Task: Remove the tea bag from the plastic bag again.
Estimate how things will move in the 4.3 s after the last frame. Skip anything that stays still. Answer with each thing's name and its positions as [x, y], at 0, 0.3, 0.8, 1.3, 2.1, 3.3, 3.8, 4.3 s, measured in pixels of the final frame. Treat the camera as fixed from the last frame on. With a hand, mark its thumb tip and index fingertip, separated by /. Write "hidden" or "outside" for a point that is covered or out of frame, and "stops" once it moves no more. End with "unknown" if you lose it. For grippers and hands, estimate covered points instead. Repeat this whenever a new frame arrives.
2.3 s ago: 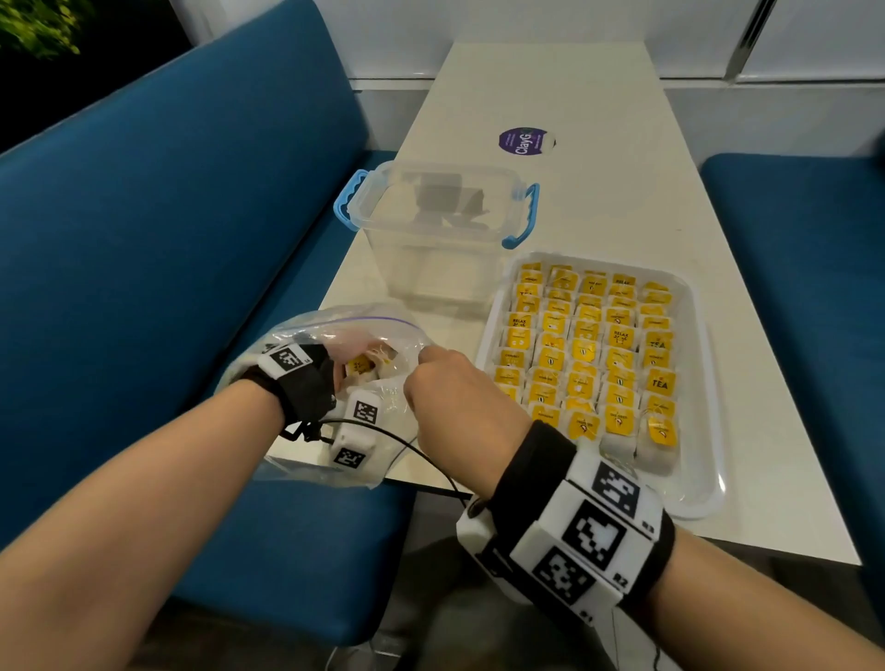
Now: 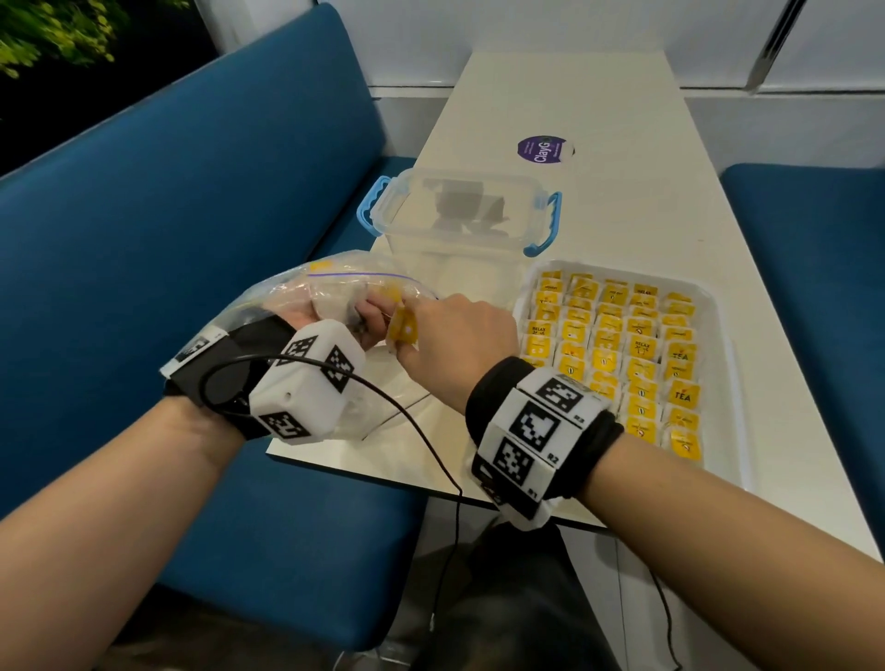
clear zip plastic bag: [325, 332] [338, 337] [337, 343] [336, 343] [333, 334] [337, 319] [347, 331] [355, 341]
bunch of tea bags: hidden [355, 299] [360, 315] [380, 340] [380, 351] [317, 298] [311, 312] [305, 327]
right hand: [396, 323]/[402, 308] [388, 335]/[403, 317] [395, 324]/[414, 319] [371, 333]/[419, 328] [380, 324]/[398, 314] [355, 350]/[349, 332] unknown

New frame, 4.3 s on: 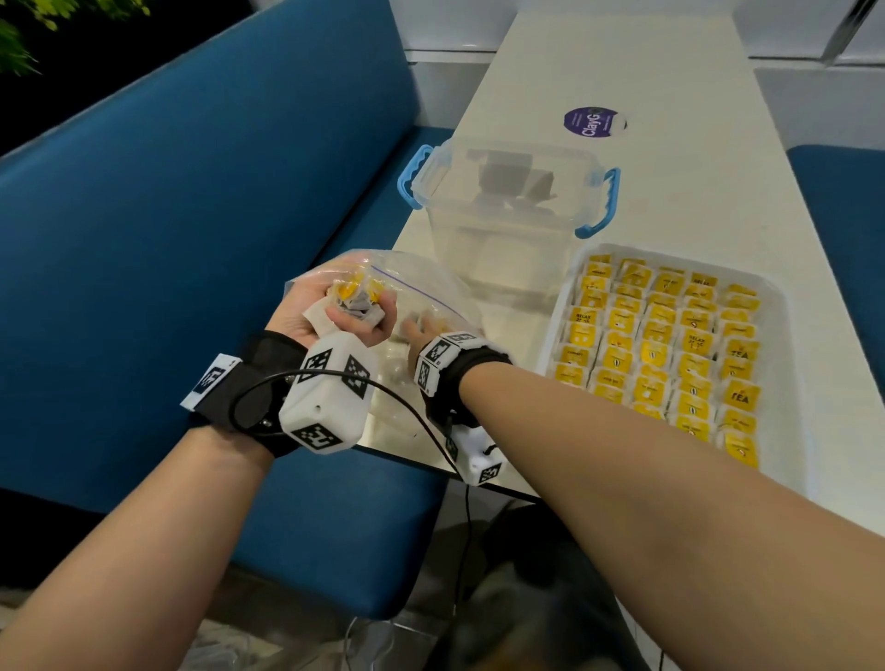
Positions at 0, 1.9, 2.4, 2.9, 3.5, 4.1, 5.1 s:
bunch of tea bags: [348, 302] hidden hidden [339, 273] [364, 301] [425, 331] [481, 378]
small clump of tea bags: hidden hidden hidden hidden [458, 286] [503, 266] [480, 307]

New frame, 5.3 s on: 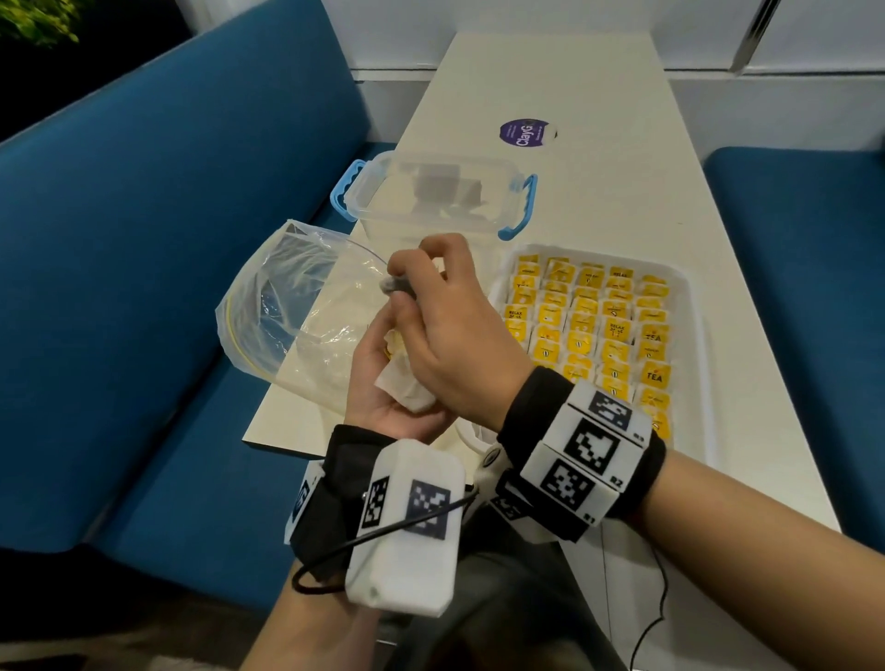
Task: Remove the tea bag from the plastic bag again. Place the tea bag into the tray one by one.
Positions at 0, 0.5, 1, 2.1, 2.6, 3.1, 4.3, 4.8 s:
bunch of tea bags: [404, 371] [406, 376] [406, 359] [426, 355] [424, 357] [437, 360] [470, 396] [467, 401]
tea bag with yellow tag: hidden hidden hidden [460, 283] [485, 252] [663, 319] [640, 447] [627, 454]
left hand: [403, 288]/[441, 282] [389, 281]/[429, 287] [404, 295]/[439, 299] [413, 297]/[451, 300] [417, 299]/[467, 308] [438, 305]/[489, 314] [479, 343]/[533, 365] [473, 346]/[526, 368]
right hand: [388, 291]/[380, 274] [391, 306]/[392, 316] [399, 316]/[389, 284] [454, 279]/[456, 272] [504, 234]/[488, 213] [596, 308]/[620, 300] [618, 411]/[610, 416] [610, 421]/[596, 415]

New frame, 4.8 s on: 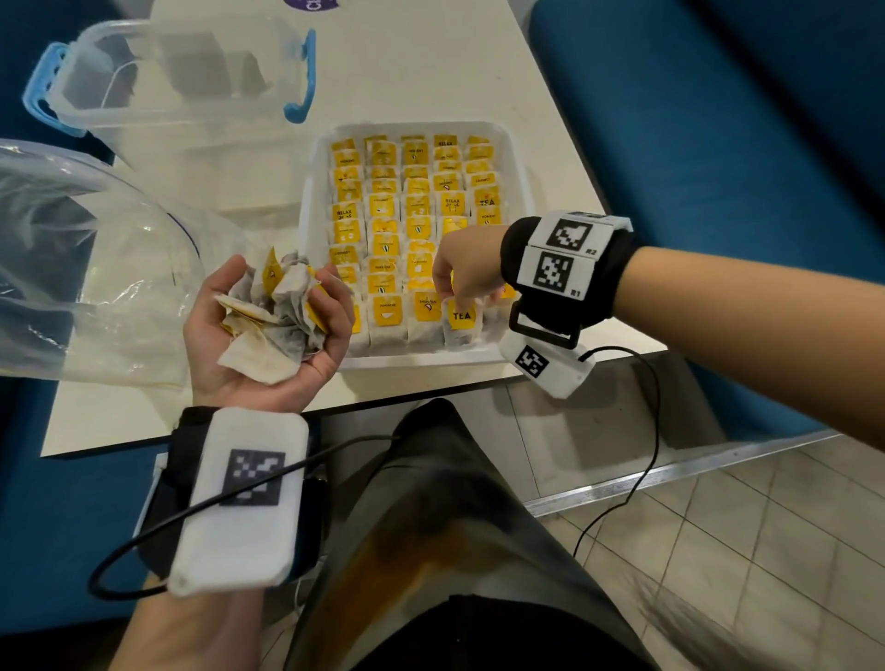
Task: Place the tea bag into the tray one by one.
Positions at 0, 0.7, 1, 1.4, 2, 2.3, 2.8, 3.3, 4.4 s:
bunch of tea bags: [271, 318] [267, 321] [274, 320] [314, 305] [334, 284] [340, 284] [341, 274] [342, 284] [333, 295]
tea bag with yellow tag: hidden hidden hidden hidden hidden [345, 286] [345, 279] [341, 253] [498, 237]
left hand: [250, 250]/[336, 262] [245, 258]/[332, 265] [249, 255]/[339, 262] [297, 228]/[344, 235] [331, 215]/[374, 223] [327, 214]/[375, 225] [327, 211]/[366, 224] [335, 215]/[365, 242] [317, 234]/[373, 244]
right hand: [456, 296]/[445, 296] [456, 285]/[455, 282] [426, 266]/[441, 247] [325, 248]/[332, 239] [354, 301]/[361, 316] [360, 271]/[338, 269] [371, 272]/[359, 274] [354, 233]/[347, 226] [496, 205]/[488, 204]

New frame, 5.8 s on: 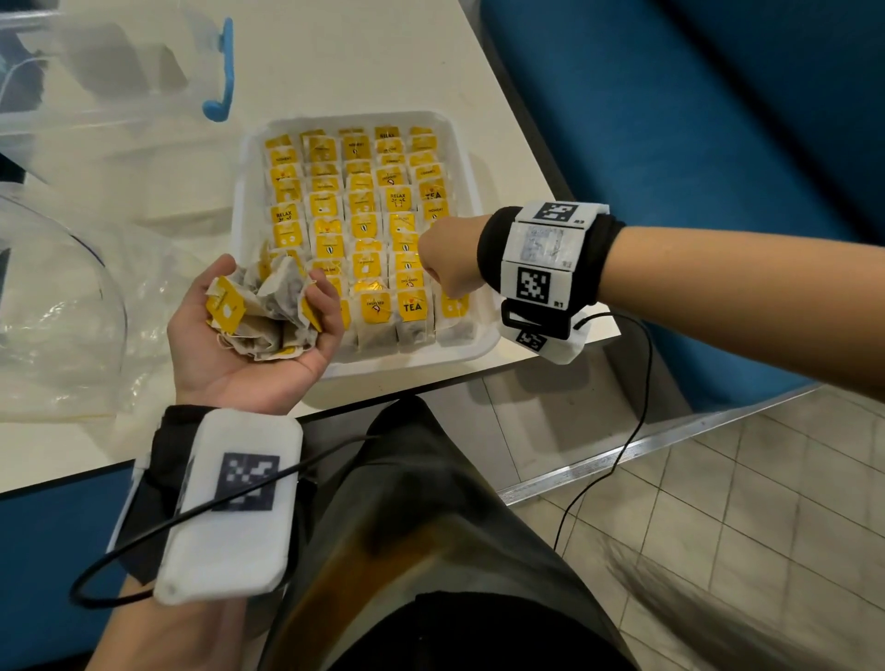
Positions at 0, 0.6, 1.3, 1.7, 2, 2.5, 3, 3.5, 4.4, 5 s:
bunch of tea bags: [265, 307] [275, 313] [266, 330] [254, 330] [250, 330] [192, 336] [151, 355] [143, 358] [159, 351] [242, 323]
tea bag with yellow tag: [228, 307] [238, 308] [234, 316] [206, 318] [180, 285] [200, 228] [285, 336] [290, 354] [294, 346] [294, 346]
left hand: [240, 250]/[302, 240] [255, 249]/[299, 252] [239, 253]/[267, 244] [227, 259]/[248, 250] [207, 258]/[246, 249] [157, 280]/[205, 277] [96, 302]/[171, 291] [86, 306]/[156, 292] [96, 298]/[179, 281] [209, 256]/[255, 253]
right hand: [446, 273]/[457, 282] [273, 263]/[269, 241] [202, 288]/[204, 262] [179, 301]/[188, 292] [172, 266]/[168, 255] [192, 195]/[187, 177] [285, 325]/[279, 321] [285, 350]/[276, 338] [248, 272]/[259, 273] [203, 265]/[203, 245]

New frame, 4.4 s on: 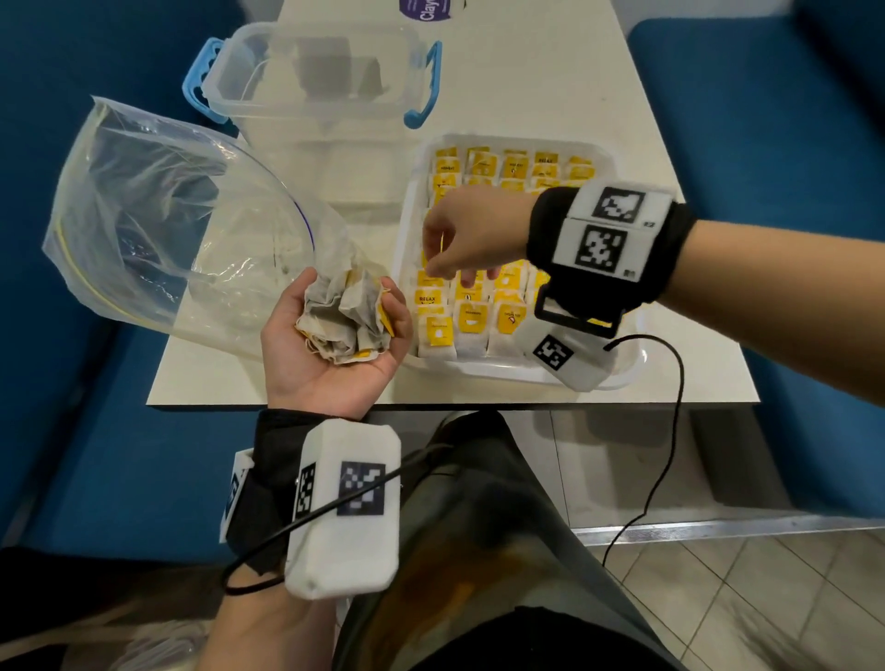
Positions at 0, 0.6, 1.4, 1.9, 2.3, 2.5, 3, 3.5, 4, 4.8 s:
bunch of tea bags: [346, 317] [431, 308] [456, 323] [448, 315] [416, 314] [370, 307] [358, 311] [355, 314] [360, 313] [450, 307]
tea bag with yellow tag: hidden hidden [478, 268] [464, 252] [494, 209] [498, 286] [471, 334] [474, 344] stops
left hand: [319, 262]/[371, 260] [418, 245]/[460, 250] [454, 259]/[485, 258] [443, 262]/[485, 262] [419, 260]/[440, 262] [367, 256]/[395, 250] [350, 262]/[380, 253] [345, 262]/[376, 253] [349, 262]/[385, 254] [448, 249]/[476, 245]
right hand: [423, 263]/[427, 267] [426, 252]/[422, 234] [498, 236]/[469, 233] [479, 234]/[464, 239] [501, 190]/[509, 198] [497, 264]/[507, 268] [471, 322]/[474, 312] [466, 332]/[471, 321] [456, 287]/[466, 285] [429, 311]/[443, 274]

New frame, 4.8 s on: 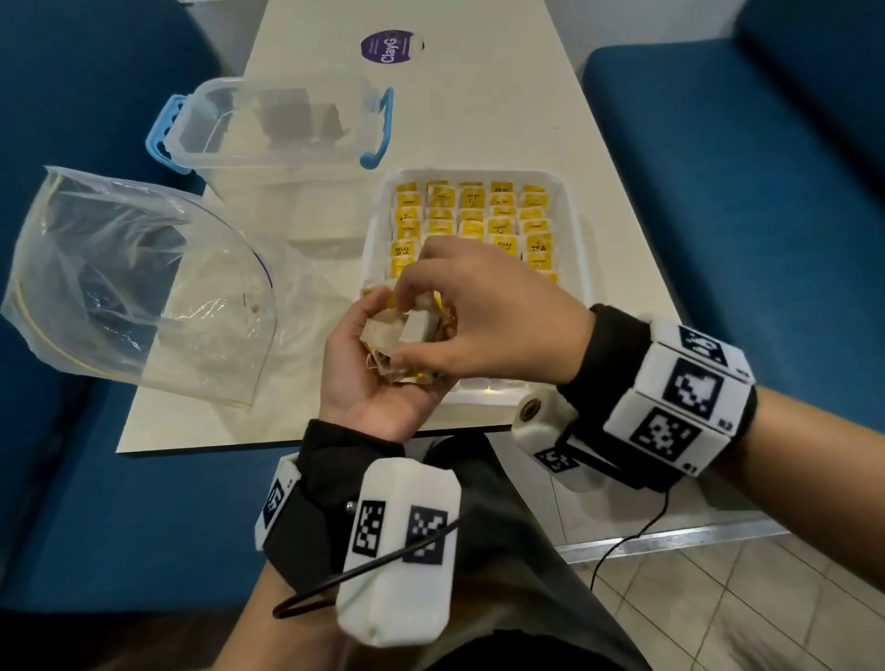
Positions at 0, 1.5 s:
right hand: [376, 349]/[392, 311] [439, 279]/[449, 286]

